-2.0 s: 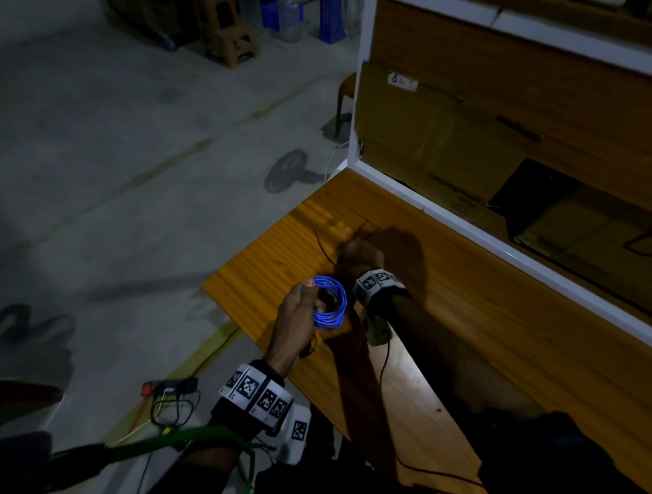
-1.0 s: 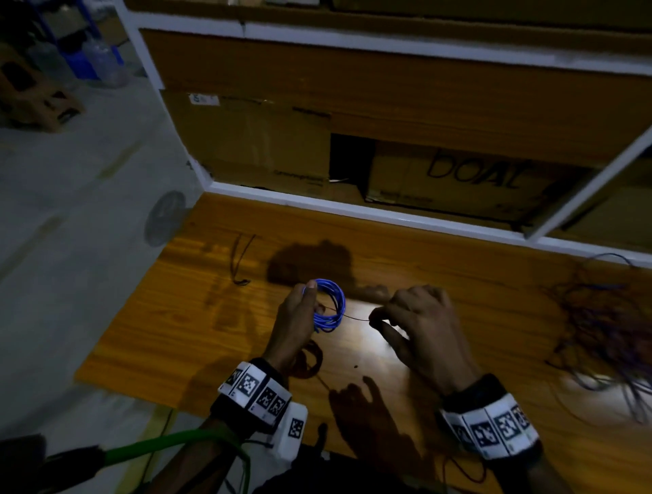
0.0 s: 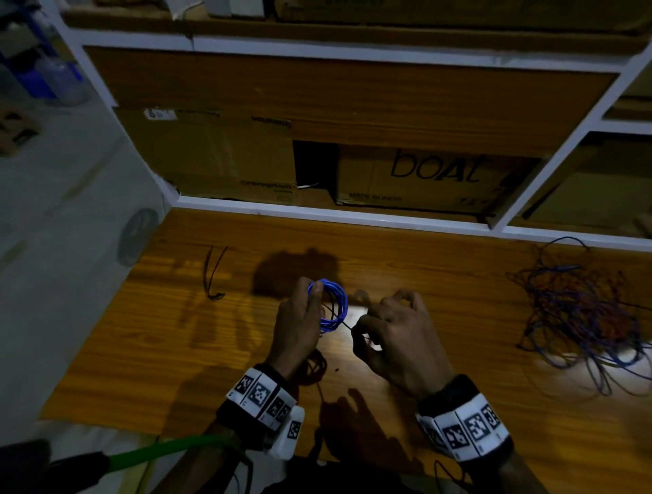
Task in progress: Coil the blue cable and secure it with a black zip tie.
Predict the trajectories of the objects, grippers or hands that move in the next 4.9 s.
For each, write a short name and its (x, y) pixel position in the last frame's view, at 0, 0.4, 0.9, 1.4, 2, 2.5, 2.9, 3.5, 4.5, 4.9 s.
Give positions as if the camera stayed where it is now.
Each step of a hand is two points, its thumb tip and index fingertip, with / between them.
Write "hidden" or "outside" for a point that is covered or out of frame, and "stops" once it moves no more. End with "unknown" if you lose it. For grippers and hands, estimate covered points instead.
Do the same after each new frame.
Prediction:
blue cable: (331, 305) (335, 306) (338, 310) (349, 325) (345, 321) (344, 323) (342, 325) (344, 328) (345, 326) (350, 320)
black zip tie: (345, 325) (336, 312) (334, 302) (344, 289) (339, 306) (338, 308) (337, 307) (343, 301) (343, 308) (348, 297)
left hand: (318, 284)/(324, 290) (329, 291)/(334, 298) (333, 293)/(337, 298) (343, 302)/(348, 304) (338, 300)/(341, 306) (337, 302)/(338, 308) (337, 305)/(337, 309) (342, 309)/(341, 311) (337, 296)/(349, 297) (341, 291)/(352, 293)
right hand: (362, 339)/(367, 344) (343, 331)/(347, 330) (345, 331)/(343, 320) (361, 306)/(351, 286) (379, 295)/(410, 267) (371, 309)/(382, 281) (365, 307)/(358, 293) (359, 290)/(352, 288) (351, 292)/(350, 288) (364, 287)/(361, 283)

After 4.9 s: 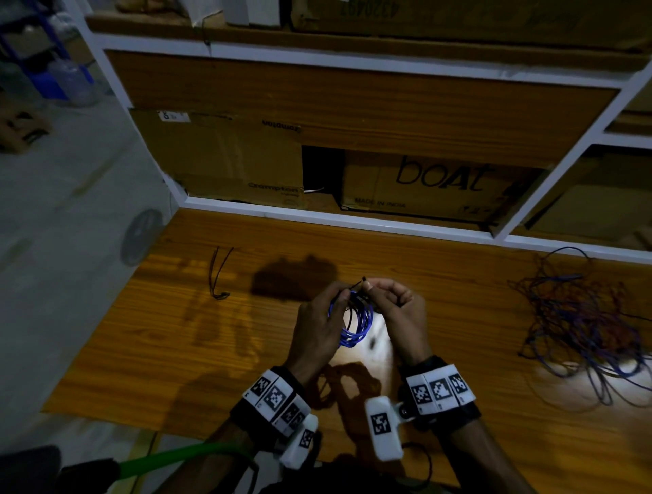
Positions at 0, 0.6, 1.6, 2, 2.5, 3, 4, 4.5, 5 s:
black zip tie: (354, 298) (352, 298) (352, 292) (352, 289) (352, 290) (354, 290) (365, 309) stops
left hand: (346, 292)/(357, 294) (345, 290)/(355, 293) (347, 286)/(356, 291) (347, 284)/(354, 289) (348, 283)/(357, 286) (350, 280)/(360, 280) (366, 294)/(365, 280) (363, 297)/(370, 287) (357, 290)/(370, 278)

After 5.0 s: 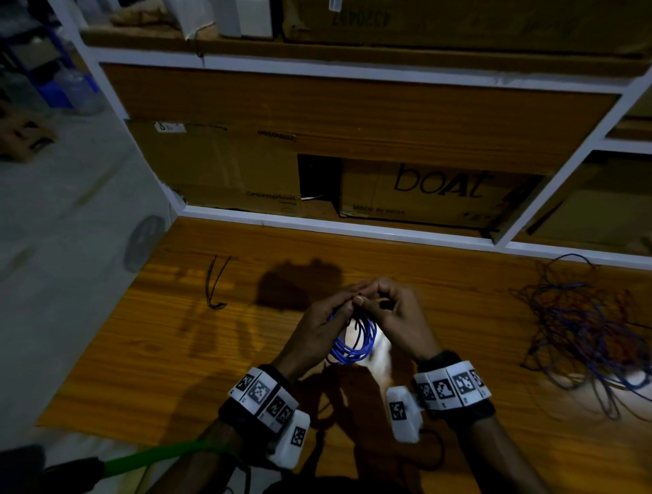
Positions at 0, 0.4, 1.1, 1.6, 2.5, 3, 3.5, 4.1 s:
blue cable: (354, 339) (356, 328) (361, 330) (368, 335) (372, 344) (368, 345) (363, 342) (319, 325)
black zip tie: (360, 322) (361, 305) (371, 283) (379, 272) (384, 273) (389, 277) (380, 271) (299, 276)
left hand: (351, 303)/(365, 290) (354, 290)/(368, 288) (355, 294)/(368, 290) (360, 297)/(372, 304) (369, 309)/(378, 305) (371, 315)/(380, 318) (368, 310)/(377, 313) (311, 298)/(320, 296)
right hand: (358, 299)/(356, 301) (362, 284)/(363, 288) (381, 265)/(384, 267) (402, 224)/(405, 229) (380, 279)/(372, 280) (387, 276)/(378, 280) (378, 269)/(371, 273) (324, 325)/(318, 318)

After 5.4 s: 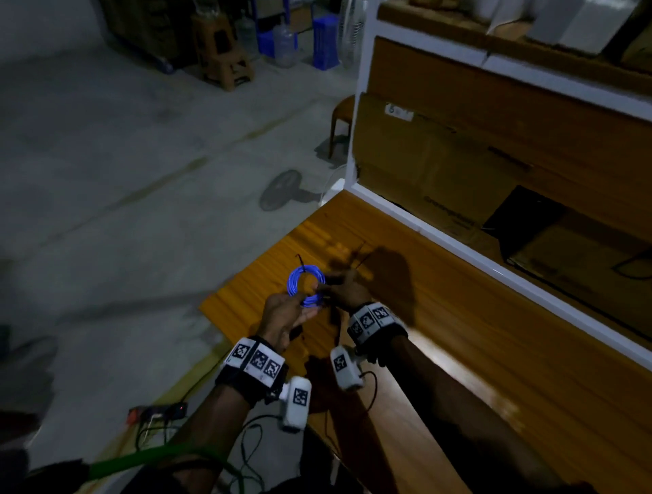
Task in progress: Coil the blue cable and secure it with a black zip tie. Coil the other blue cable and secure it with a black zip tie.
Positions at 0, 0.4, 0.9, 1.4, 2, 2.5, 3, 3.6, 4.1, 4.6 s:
blue cable: (307, 285) (265, 294) (257, 299) stops
black zip tie: (301, 261) (252, 273) (236, 275) (232, 278) stops
left hand: (306, 295)/(309, 302) (264, 298)/(265, 306) (252, 298)/(233, 303) (291, 316)/(286, 329) (540, 396)/(523, 399) outside/(628, 492) outside outside outside (641, 442)/(610, 440)
right hand: (311, 290)/(315, 288) (266, 287)/(276, 290) (257, 287)/(270, 286) (311, 287)/(314, 293) (555, 390)/(551, 388) outside outside outside outside outside

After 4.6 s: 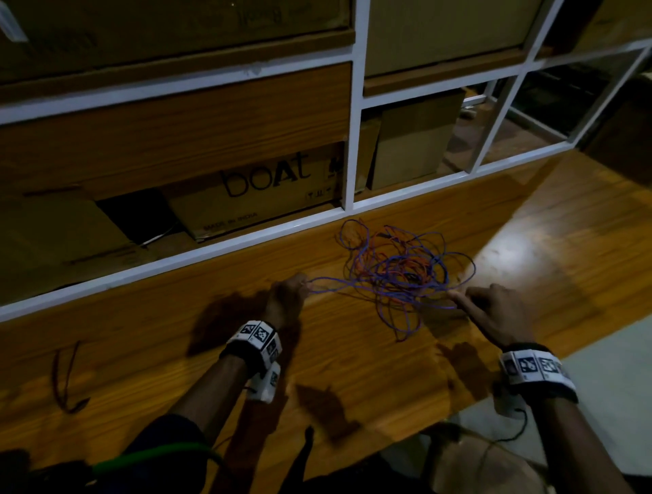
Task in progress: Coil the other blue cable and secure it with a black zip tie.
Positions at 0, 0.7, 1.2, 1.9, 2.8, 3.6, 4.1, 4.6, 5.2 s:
blue cable: (395, 276) (389, 274) (382, 269) (378, 273) (366, 286) (378, 276) (376, 288) (384, 277) (369, 290)
left hand: (308, 281)/(307, 293) (327, 296)/(329, 292) (247, 291)/(265, 297) (225, 289)/(227, 312) (157, 340)/(160, 364) (195, 321)/(209, 340) (195, 308)/(207, 331) (264, 360)/(272, 381) (226, 313)/(249, 309)
right hand: (454, 293)/(470, 314) (380, 263)/(378, 275) (333, 277)/(330, 283) (315, 288)/(304, 294) (373, 246)/(355, 255) (274, 340)/(261, 342) (279, 362)/(306, 367) (282, 307)/(287, 313) (261, 331)/(256, 339)

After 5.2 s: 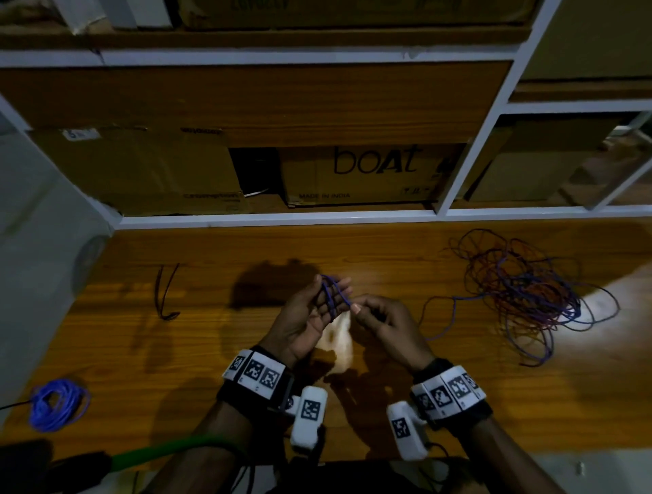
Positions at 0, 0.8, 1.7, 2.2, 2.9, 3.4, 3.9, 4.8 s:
blue cable: (454, 300) (447, 309) (449, 308) (452, 312) (441, 312) (353, 307) (359, 342) (351, 305)
tangled red cable: (514, 285) (500, 293) (479, 302) (477, 305) (457, 310) (455, 310) (455, 309) (449, 317)
left hand: (319, 278)/(339, 281) (333, 288)/(326, 305) (343, 298)/(355, 311) (349, 284)/(362, 290) (305, 261)/(317, 269) (350, 278)/(338, 297) (365, 338)/(359, 349) (345, 291)/(362, 295)
right hand: (352, 304)/(344, 310) (359, 337)/(369, 356) (358, 289)/(359, 307) (353, 296)/(350, 310) (358, 321)/(352, 335) (358, 334)/(366, 341) (378, 320)/(374, 322) (365, 303)/(360, 308)

